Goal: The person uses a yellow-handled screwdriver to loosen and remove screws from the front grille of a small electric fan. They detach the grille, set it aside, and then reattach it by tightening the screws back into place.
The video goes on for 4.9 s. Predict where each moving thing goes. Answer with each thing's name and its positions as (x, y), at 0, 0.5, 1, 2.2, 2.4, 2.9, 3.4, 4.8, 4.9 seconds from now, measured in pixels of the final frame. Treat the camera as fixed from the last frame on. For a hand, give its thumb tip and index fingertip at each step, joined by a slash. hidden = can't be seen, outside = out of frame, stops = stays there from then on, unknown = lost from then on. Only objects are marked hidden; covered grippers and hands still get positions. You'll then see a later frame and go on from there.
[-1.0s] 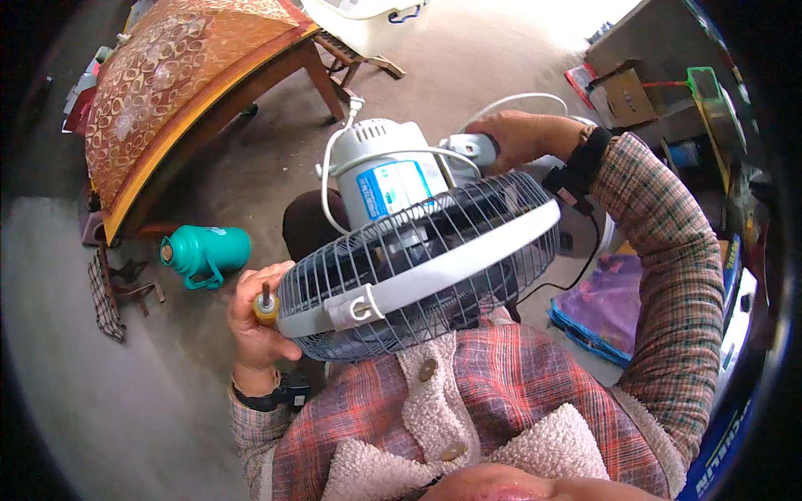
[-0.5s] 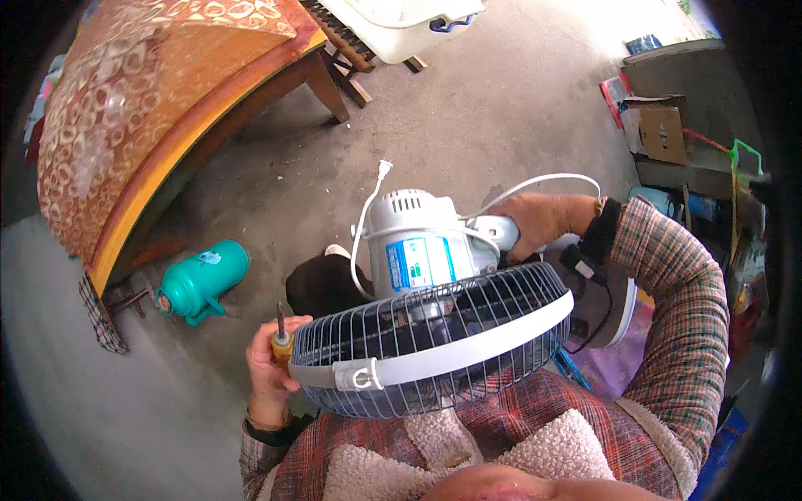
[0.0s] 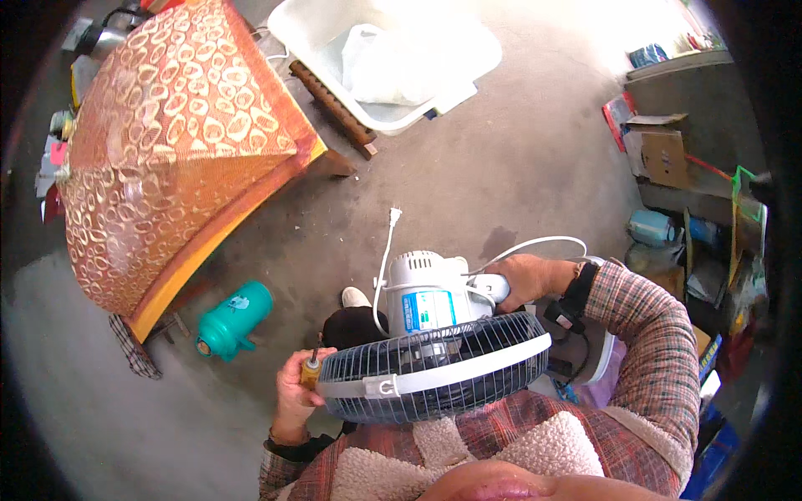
white electric fan: (430, 332) (503, 358) (687, 302) hidden hidden hidden hidden hidden hidden
yellow-handled screwdriver: (311, 368) (356, 384) (711, 249) hidden hidden hidden hidden hidden hidden
left hand: (317, 407)/(319, 353) (361, 443)/(358, 352) unknown
right hand: (500, 311)/(488, 285) (564, 329)/(547, 292) (684, 304)/(674, 261) unknown

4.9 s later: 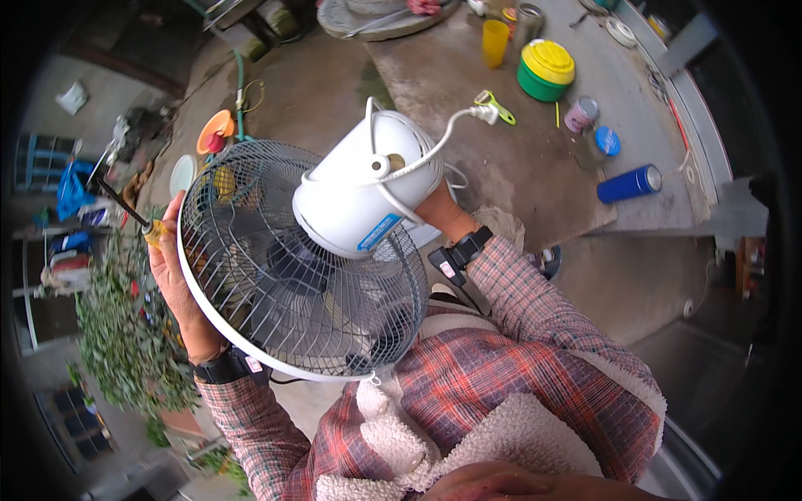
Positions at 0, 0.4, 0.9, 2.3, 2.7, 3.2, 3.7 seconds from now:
white electric fan: (323, 234) (332, 141) (370, 86) (401, 93) (401, 98) (401, 92) (410, 96)
yellow-handled screwdriver: (145, 225) (206, 62) outside (317, 30) (331, 25) (348, 27) (372, 44)
left hand: (166, 226)/(182, 197) (217, 68)/(242, 57) (297, 3)/(319, 3) (320, 39)/(327, 29) (321, 34)/(340, 25) (332, 33)/(354, 33) (361, 38)/(379, 53)
right hand: (382, 196)/(387, 163) (399, 142)/(414, 119) (428, 108)/(440, 93) (446, 118)/(451, 90) (443, 117)/(449, 95) (457, 141)/(465, 133) (455, 169)/(468, 166)

